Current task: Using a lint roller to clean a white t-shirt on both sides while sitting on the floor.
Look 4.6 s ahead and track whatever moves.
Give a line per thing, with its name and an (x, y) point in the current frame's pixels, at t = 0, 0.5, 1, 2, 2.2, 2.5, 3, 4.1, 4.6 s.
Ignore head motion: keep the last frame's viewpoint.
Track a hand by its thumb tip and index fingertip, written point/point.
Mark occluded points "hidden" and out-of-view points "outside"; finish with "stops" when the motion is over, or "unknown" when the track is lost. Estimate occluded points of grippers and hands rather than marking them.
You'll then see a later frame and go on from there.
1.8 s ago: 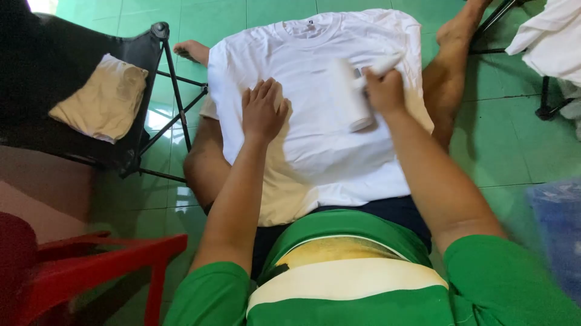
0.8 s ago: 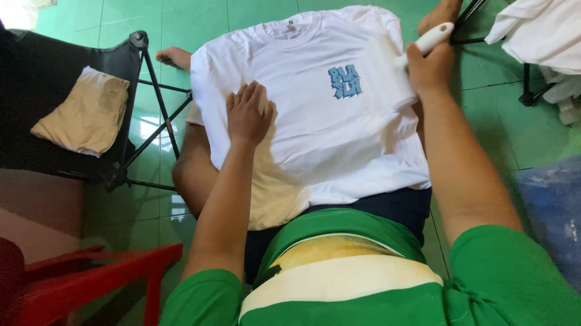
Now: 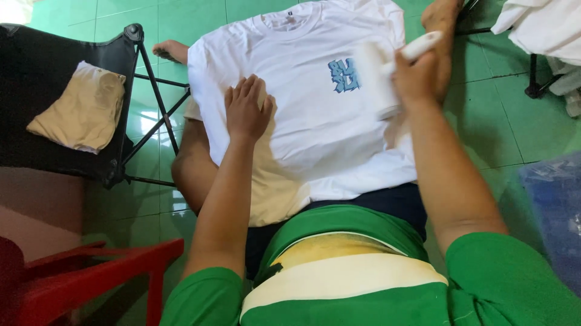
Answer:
white lint roller: (382, 77) (312, 85) (379, 68) (329, 72) (311, 91) (382, 64) (313, 88) (373, 67) (343, 81)
right hand: (397, 50)/(403, 58) (324, 62)/(324, 67) (392, 42)/(399, 51) (347, 45)/(349, 57) (321, 65)/(326, 78) (401, 36)/(407, 46) (322, 65)/(326, 67) (388, 38)/(392, 49) (357, 60)/(361, 64)

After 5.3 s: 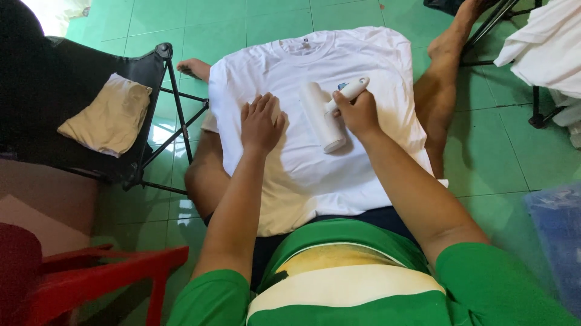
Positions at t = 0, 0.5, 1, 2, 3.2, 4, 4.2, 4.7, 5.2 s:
white lint roller: (327, 113) (390, 91) (336, 107) (346, 104) (360, 95) (356, 87) (328, 106) (375, 83) (377, 93)
right hand: (337, 94)/(343, 96) (404, 70)/(410, 73) (346, 87)/(350, 90) (357, 85)/(363, 86) (378, 73)/(381, 76) (378, 68)/(379, 76) (348, 86)/(354, 88) (387, 60)/(398, 66) (394, 68)/(399, 79)

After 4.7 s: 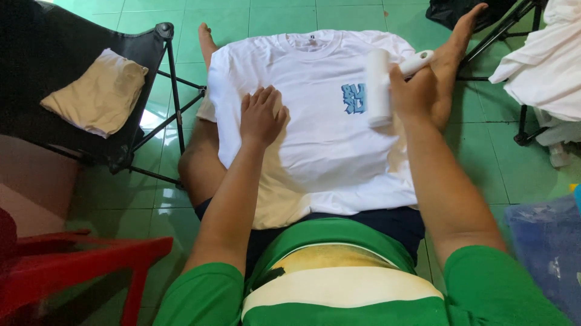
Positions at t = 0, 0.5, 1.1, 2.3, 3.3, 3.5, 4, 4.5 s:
white lint roller: (384, 85) (384, 95) (457, 143) (466, 156) stops
white t-shirt with blue print: (311, 125) (311, 125) (311, 125) (313, 132) (294, 143) (311, 188) (318, 130) (332, 109)
left hand: (283, 108)/(277, 91) (283, 107)/(278, 92) (283, 107)/(277, 92) (287, 94)/(290, 101) (306, 163)/(309, 150) (282, 218)/(304, 199) (176, 130)/(177, 127) (131, 39)/(140, 52)
right hand: (394, 65)/(403, 72) (398, 73)/(402, 85) (449, 148)/(459, 148) (304, 146)/(299, 141) (307, 129)/(273, 118) (326, 177)/(285, 165) (451, 36)/(445, 21) (566, 24)/(537, 22)

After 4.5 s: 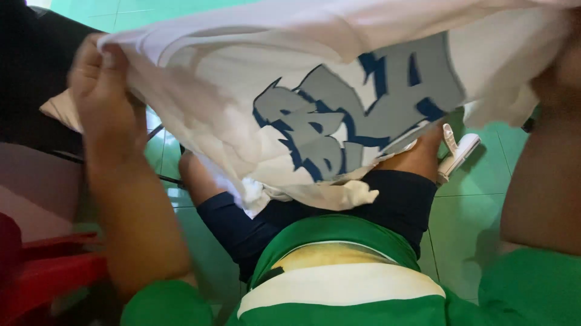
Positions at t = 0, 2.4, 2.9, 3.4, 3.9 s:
white t-shirt with blue print: (322, 104) (310, 100) (310, 112) (308, 113) (320, 127)
left hand: (113, 42)/(124, 55) (156, 14)/(158, 9) (249, 154)/(225, 144) (261, 205)/(252, 192) (197, 205)/(199, 208)
right hand: (565, 5)/(535, 4) (437, 18)/outside (391, 153)/(401, 170) (365, 175)/(367, 170) (457, 155)/(447, 150)

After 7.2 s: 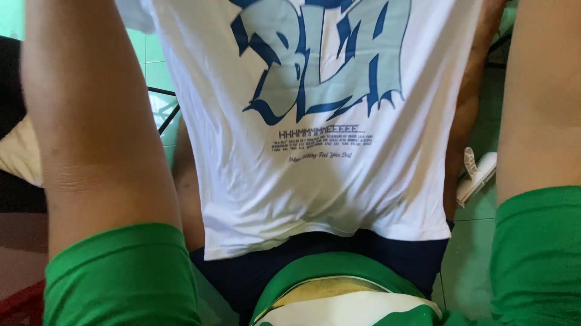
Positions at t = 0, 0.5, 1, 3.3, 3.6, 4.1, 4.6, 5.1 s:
white t-shirt with blue print: hidden hidden (324, 150) (315, 129) (315, 122) stops

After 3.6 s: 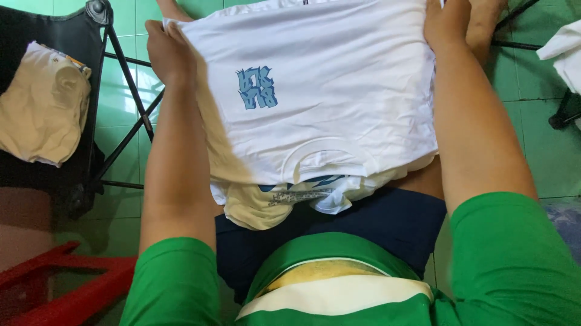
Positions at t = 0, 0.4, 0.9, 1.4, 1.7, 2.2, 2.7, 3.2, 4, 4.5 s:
white lint roller: (484, 153) (484, 153) (484, 153) (484, 153) (484, 153) (477, 144) (521, 65) (296, 97) (309, 83) (408, 77)
left hand: (166, 21)/(167, 31) (299, 54)/(294, 24) (244, 78)/(226, 49) (277, 66)/(248, 41) (312, 98)/(298, 65) (260, 104)/(246, 77) stops

